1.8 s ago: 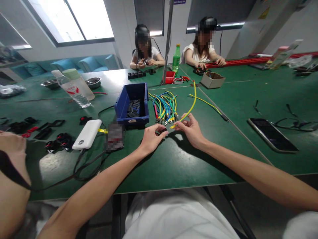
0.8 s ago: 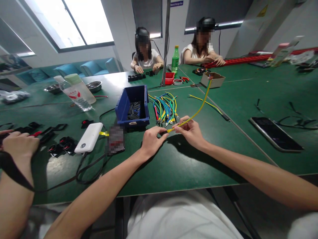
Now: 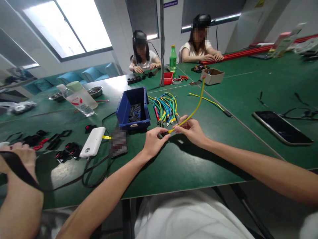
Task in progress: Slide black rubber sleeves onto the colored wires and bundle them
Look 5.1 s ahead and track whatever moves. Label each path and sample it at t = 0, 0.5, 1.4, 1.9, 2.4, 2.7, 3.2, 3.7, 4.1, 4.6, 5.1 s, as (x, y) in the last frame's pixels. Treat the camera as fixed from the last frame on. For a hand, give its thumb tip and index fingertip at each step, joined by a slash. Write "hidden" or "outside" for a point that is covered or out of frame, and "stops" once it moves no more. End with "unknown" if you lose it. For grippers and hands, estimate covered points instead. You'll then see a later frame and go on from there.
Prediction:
yellow-green wire: (196, 110) (192, 112) (197, 111) (200, 109) (197, 111) (193, 111) (195, 110) (199, 111) (199, 117) (198, 109) (196, 110)
black rubber sleeve: (165, 133) (166, 134) (169, 132) (172, 128) (170, 129) (169, 129) (170, 131) (172, 131) (167, 134) stops

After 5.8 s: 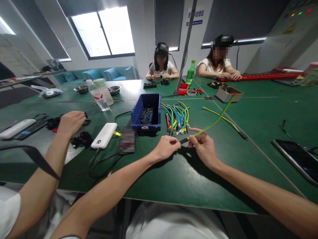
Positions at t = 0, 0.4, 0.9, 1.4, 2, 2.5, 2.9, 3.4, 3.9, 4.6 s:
yellow-green wire: (215, 123) (207, 116) (262, 89) (220, 115) (218, 115) (215, 113) (222, 118) stops
black rubber sleeve: (184, 141) (189, 141) (236, 119) hidden hidden (230, 122) (235, 136) stops
left hand: (180, 146)/(181, 151) (178, 139)/(177, 145) (151, 120)/(149, 117) (148, 116)/(150, 113) (155, 119)/(158, 116) (176, 146)/(175, 145) (197, 171)/(196, 167) (204, 187)/(200, 177) (220, 182)/(210, 176) (221, 186)/(216, 178)
right hand: (190, 136)/(190, 131) (193, 134)/(196, 127) (237, 110)/(243, 103) (235, 127)/(234, 121) (232, 128)/(234, 127) (221, 125)/(224, 123) (170, 139)/(169, 140) (160, 149)/(166, 151) (153, 159)/(161, 158) (152, 156)/(160, 156)

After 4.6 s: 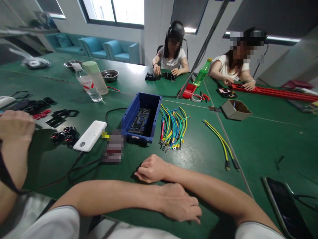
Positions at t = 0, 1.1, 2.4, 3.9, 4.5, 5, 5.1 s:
yellow-green wire: hidden hidden (188, 127) (198, 153) (198, 151) (196, 151) (195, 151)
left hand: (197, 226)/(194, 214) (181, 213)/(191, 218) (183, 231)/(188, 221) (161, 156)/(162, 153) (161, 158)/(163, 154) stops
right hand: (136, 176)/(144, 175) (145, 168)/(141, 162) (185, 131)/(186, 138) (181, 152)/(185, 154) (177, 154)/(182, 153) stops

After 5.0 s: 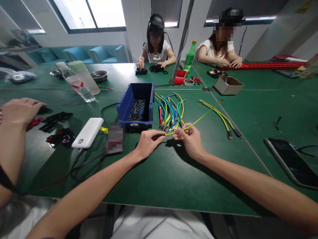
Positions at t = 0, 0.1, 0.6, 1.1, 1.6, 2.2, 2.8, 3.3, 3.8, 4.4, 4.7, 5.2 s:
yellow-green wire: (196, 121) (195, 122) (197, 120) (196, 119) (194, 119) (195, 118) (195, 118) (196, 119) (196, 116) (200, 114) (207, 102) (226, 99)
black rubber sleeve: (160, 135) (162, 136) (164, 133) (165, 134) (166, 134) (165, 135) (165, 134) (165, 136) (167, 135) (174, 134) (189, 126) (221, 130)
left hand: (165, 138)/(166, 134) (165, 139)/(166, 135) (163, 136)/(164, 132) (164, 138)/(165, 133) (164, 139)/(166, 134) (163, 139)/(166, 134) (163, 139)/(166, 135) (162, 140)/(166, 137) (163, 138)/(165, 136) (144, 109)/(145, 110) stops
right hand: (178, 129)/(183, 129) (177, 129)/(183, 129) (180, 126)/(184, 127) (178, 127)/(182, 127) (177, 128)/(181, 128) (178, 127)/(182, 128) (177, 128)/(181, 128) (176, 130)/(180, 128) (172, 132)/(177, 129) (178, 128)/(181, 123) (190, 120)/(191, 114) (218, 125)/(215, 119)

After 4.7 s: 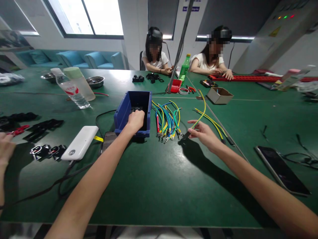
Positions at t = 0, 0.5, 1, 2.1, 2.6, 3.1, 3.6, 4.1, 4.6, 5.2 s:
yellow-green wire: (203, 113) (220, 111) (210, 120) (211, 121) (210, 121) (213, 126) stops
black rubber sleeve: (186, 136) (217, 140) (224, 141) hidden hidden (224, 144) stops
yellow-green wire: hidden hidden hidden hidden hidden (178, 113) (179, 113) (180, 114) (176, 110) (198, 137)
black rubber sleeve: hidden hidden hidden hidden (160, 148) (157, 145) (157, 146) (156, 145) (153, 142) (159, 150)
left hand: (141, 117)/(142, 117) (142, 117)/(143, 117) (141, 119)/(142, 118) (159, 154)/(166, 151) (155, 152)/(162, 150) (156, 149)/(160, 145) (156, 150)/(161, 145) (157, 149)/(160, 144) (155, 146)/(157, 141) (160, 153)/(163, 149)
right hand: (187, 130)/(188, 124) (214, 135)/(211, 128) (221, 137)/(218, 135) (217, 133)/(219, 131) (220, 125)/(220, 127) (188, 119)/(187, 124) (176, 126)/(179, 129) (176, 117)/(183, 123) (171, 120)/(175, 124) (177, 145)/(181, 145)

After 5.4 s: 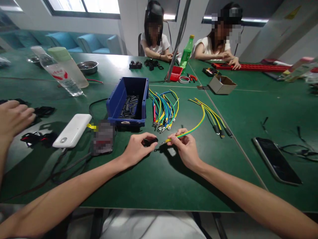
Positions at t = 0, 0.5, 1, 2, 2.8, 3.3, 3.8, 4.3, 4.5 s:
right hand: (173, 137)/(178, 136) (172, 138)/(177, 138) (170, 139)/(176, 139) (169, 140)/(174, 138) (168, 140)/(172, 139) stops

